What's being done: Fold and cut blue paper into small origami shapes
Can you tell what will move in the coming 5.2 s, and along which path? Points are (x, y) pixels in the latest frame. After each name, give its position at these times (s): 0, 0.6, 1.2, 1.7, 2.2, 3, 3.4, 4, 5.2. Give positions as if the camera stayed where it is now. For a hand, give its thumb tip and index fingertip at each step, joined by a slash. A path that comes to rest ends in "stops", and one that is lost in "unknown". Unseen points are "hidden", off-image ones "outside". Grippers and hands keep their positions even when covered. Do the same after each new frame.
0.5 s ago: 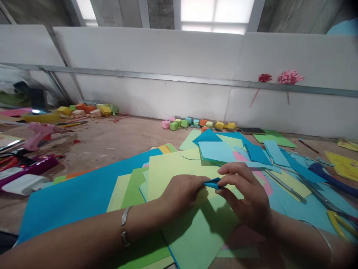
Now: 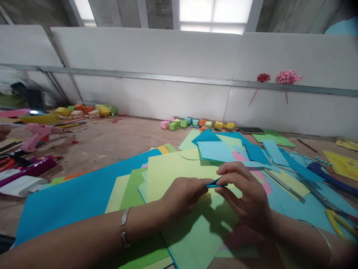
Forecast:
small folded blue paper: (214, 184) (216, 188) (210, 186) (212, 175) (209, 176) (212, 177) (212, 188) (208, 187) (208, 181)
left hand: (205, 190)/(217, 182) (212, 190)/(215, 194) (205, 188)/(210, 188) (206, 177)/(208, 178) (207, 177)/(207, 181) (206, 178)/(209, 179) (208, 186)/(212, 187) (203, 185)/(206, 188) (199, 178)/(202, 179)
right hand: (219, 185)/(220, 188) (225, 180)/(223, 178) (215, 181)/(211, 186) (220, 176)/(221, 172) (216, 176)/(221, 174) (217, 176)/(225, 179) (216, 180)/(218, 187) (214, 182)/(212, 185) (216, 176)/(216, 181)

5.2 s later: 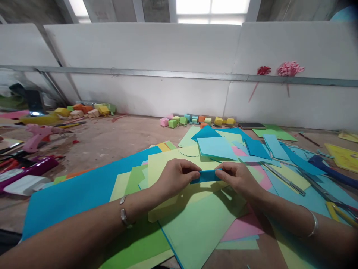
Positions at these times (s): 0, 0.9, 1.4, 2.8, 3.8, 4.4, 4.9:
small folded blue paper: (208, 176) (200, 183) (208, 182) (206, 179) (205, 179) (206, 180) (208, 175)
left hand: (199, 174)/(202, 174) (194, 184)/(193, 193) (210, 190)/(201, 183) (194, 178)/(188, 187) (199, 182)/(191, 182) (199, 188)/(195, 189) (201, 182)/(199, 183)
right hand: (215, 171)/(216, 177) (206, 182)/(205, 183) (221, 188)/(223, 195) (224, 176)/(222, 186) (213, 178)/(216, 182) (212, 182)/(208, 181) (213, 178)/(211, 182)

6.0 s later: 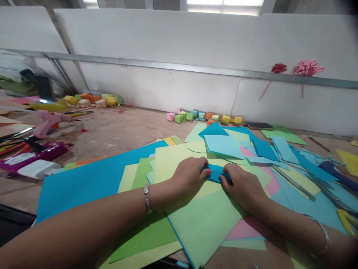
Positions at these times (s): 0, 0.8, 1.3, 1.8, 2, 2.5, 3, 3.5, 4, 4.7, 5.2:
small folded blue paper: (215, 173) (213, 179) (211, 181) (214, 173) (215, 173) (215, 168) (217, 162) (209, 164) (219, 174) (220, 176) (219, 178)
left hand: (209, 169)/(205, 170) (206, 175)/(207, 174) (202, 181)/(204, 181) (205, 171)/(208, 171) (205, 171)/(209, 170) (203, 166)/(208, 163) (208, 156)/(205, 151) (214, 174)/(216, 166) (223, 175)/(218, 179) (225, 178)/(221, 187) (226, 177)/(222, 190)
right hand: (223, 176)/(226, 176) (223, 172)/(221, 177) (220, 181)/(218, 180) (224, 174)/(220, 173) (226, 173)/(222, 176) (226, 167)/(222, 167) (232, 167)/(228, 175) (217, 192)/(211, 182) (232, 171)/(228, 172) (228, 170)/(231, 177) (227, 169)/(230, 164)

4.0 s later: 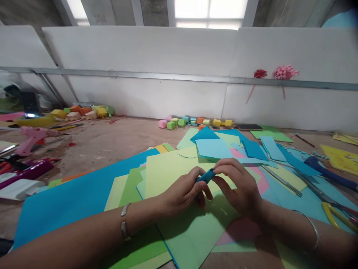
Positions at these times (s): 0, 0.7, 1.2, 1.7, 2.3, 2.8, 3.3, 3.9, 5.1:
small folded blue paper: (206, 178) (208, 180) (207, 182) (209, 179) (207, 181) (210, 166) (205, 167) (202, 166) (202, 174)
left hand: (209, 179)/(207, 183) (211, 182)/(210, 191) (212, 181)/(211, 194) (202, 176)/(201, 183) (202, 177)/(200, 182) (185, 151)/(185, 158) (195, 170)/(189, 167) (196, 170)/(193, 165) (195, 170)/(198, 170)
right hand: (218, 175)/(214, 176) (216, 174)/(219, 180) (214, 173)/(217, 168) (210, 180)/(205, 177) (211, 177)/(213, 183) (221, 166)/(219, 170) (220, 167)/(216, 170) (218, 172)/(213, 172) (217, 173)/(214, 176)

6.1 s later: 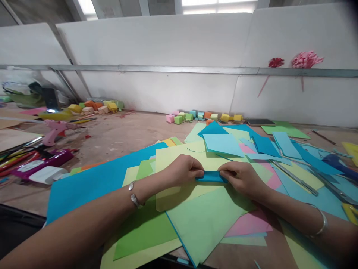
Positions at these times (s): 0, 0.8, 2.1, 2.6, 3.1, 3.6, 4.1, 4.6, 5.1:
left hand: (201, 173)/(203, 178) (204, 176)/(210, 181) (188, 185)/(187, 194) (195, 185)/(191, 193) (193, 191)/(187, 199) (196, 179)/(202, 181) (208, 172)/(205, 180) (203, 177)/(207, 169) (201, 179)/(204, 178)
right hand: (222, 171)/(219, 176) (220, 170)/(221, 176) (226, 184)/(226, 193) (222, 190)/(219, 190) (233, 188)/(236, 198) (219, 176)/(216, 176) (221, 178)/(222, 186) (221, 181)/(218, 184) (220, 186)/(214, 182)

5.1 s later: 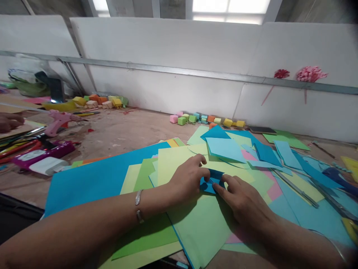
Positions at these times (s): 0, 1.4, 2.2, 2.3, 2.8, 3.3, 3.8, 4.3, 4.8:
small folded blue paper: (213, 182) (208, 181) (212, 181) (210, 181) (210, 180) (214, 176) (211, 176) (211, 175) (207, 176)
left hand: (202, 182)/(206, 181) (193, 190)/(209, 168) (193, 191)/(210, 169) (194, 190)/(210, 169) (198, 183)/(212, 169) (213, 174)/(213, 174) (205, 178)/(194, 181) (210, 180)/(193, 180) (193, 185)/(180, 177)
right hand: (222, 190)/(216, 186) (225, 195)/(217, 187) (231, 191)/(228, 191) (227, 190)/(221, 184) (227, 183)/(217, 176) (223, 180)/(221, 185) (221, 177)/(217, 173) (211, 180)/(218, 174) (225, 180)/(221, 168)

